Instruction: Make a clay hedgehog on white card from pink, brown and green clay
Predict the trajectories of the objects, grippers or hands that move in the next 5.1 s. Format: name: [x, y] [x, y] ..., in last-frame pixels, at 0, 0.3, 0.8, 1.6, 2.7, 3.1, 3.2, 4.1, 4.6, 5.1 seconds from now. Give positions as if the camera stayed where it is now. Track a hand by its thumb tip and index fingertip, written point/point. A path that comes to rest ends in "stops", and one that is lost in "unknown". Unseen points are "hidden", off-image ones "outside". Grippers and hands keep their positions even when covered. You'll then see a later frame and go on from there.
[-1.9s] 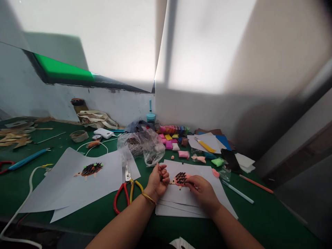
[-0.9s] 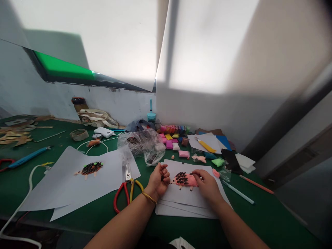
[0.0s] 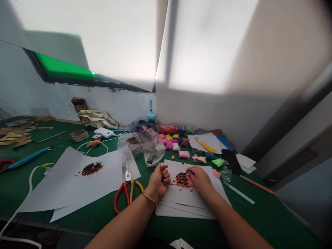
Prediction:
right hand: [190, 172]/[186, 172] [190, 172]/[186, 173] [189, 172]/[185, 174] [188, 173]/[184, 173] [190, 179]/[179, 174] [189, 180]/[180, 177] [188, 178]/[180, 173] [194, 171]/[190, 169] [193, 174]/[188, 172] [191, 175]/[188, 175]

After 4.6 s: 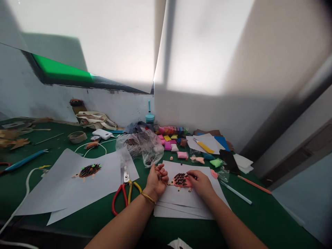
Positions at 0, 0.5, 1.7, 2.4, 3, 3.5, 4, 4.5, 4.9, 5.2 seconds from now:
small bunch of sunflower seeds: [159, 176] [158, 176] [158, 176] [157, 176] [158, 176] [165, 178] [155, 177] stops
left hand: [156, 163]/[162, 165] [156, 163]/[162, 165] [153, 163]/[159, 165] [154, 163]/[159, 165] [153, 163]/[159, 165] [161, 163]/[170, 164] [151, 164]/[157, 163] stops
right hand: [191, 175]/[187, 173] [189, 176]/[186, 175] [189, 176]/[185, 175] [187, 175]/[184, 176] [189, 174]/[184, 173] [172, 182]/[167, 179] [192, 173]/[190, 170] [190, 177]/[187, 176] [189, 178]/[186, 177] [189, 179]/[185, 179]

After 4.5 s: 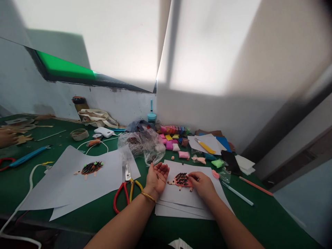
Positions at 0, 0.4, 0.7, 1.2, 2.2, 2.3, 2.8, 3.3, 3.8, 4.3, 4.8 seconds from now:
small bunch of sunflower seeds: [157, 176] [158, 177] [158, 177] [158, 177] [160, 178] [164, 179] hidden hidden hidden hidden hidden
dark sunflower seed: hidden hidden hidden hidden hidden hidden [181, 173] [191, 178] stops
left hand: [153, 164]/[160, 164] [153, 164]/[160, 164] [154, 163]/[160, 164] [154, 163]/[160, 164] [157, 163]/[165, 163] [160, 163]/[169, 164] [166, 159]/[177, 162] [157, 161]/[164, 163] stops
right hand: [191, 177]/[188, 176] [191, 178]/[187, 177] [190, 179]/[186, 178] [189, 179]/[185, 178] [186, 178]/[181, 176] [179, 181]/[174, 178] [185, 174]/[182, 174] [194, 180]/[190, 178] [193, 180]/[189, 179] stops

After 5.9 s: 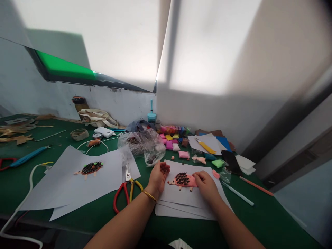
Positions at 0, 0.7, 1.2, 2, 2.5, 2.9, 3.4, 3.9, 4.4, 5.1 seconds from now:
handful of sunflower seeds: hidden hidden hidden hidden [173, 179] [175, 181] [168, 174] [162, 169] stops
dark sunflower seed: hidden hidden hidden hidden hidden hidden [185, 177] [191, 182] stops
left hand: [160, 162]/[165, 164] [141, 141]/[140, 142] unknown
right hand: [196, 175]/[193, 178] [198, 173]/[194, 175] [197, 173]/[194, 175] [198, 173]/[194, 175] [183, 176]/[181, 176] [185, 175]/[184, 177] [187, 176]/[186, 177] [194, 181]/[192, 183] [192, 182]/[189, 184] [190, 184]/[187, 184]

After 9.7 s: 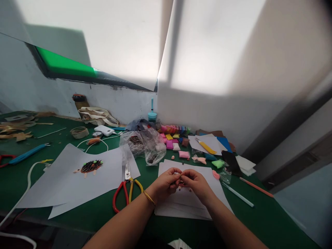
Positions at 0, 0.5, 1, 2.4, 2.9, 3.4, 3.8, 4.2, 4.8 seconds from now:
dark sunflower seed: [180, 177] [190, 173] [188, 174] hidden hidden hidden hidden hidden hidden
left hand: [180, 174]/[181, 173] [166, 163]/[164, 165] [168, 163]/[165, 165] [164, 163]/[168, 163] [170, 165]/[175, 164] [163, 164]/[163, 163] stops
right hand: [182, 176]/[181, 177] [193, 172]/[191, 174] [192, 173]/[190, 176] [189, 171]/[185, 169] [175, 172]/[171, 170] [194, 169]/[193, 167] [194, 174]/[191, 175] [193, 173]/[190, 174] [191, 174]/[189, 177]

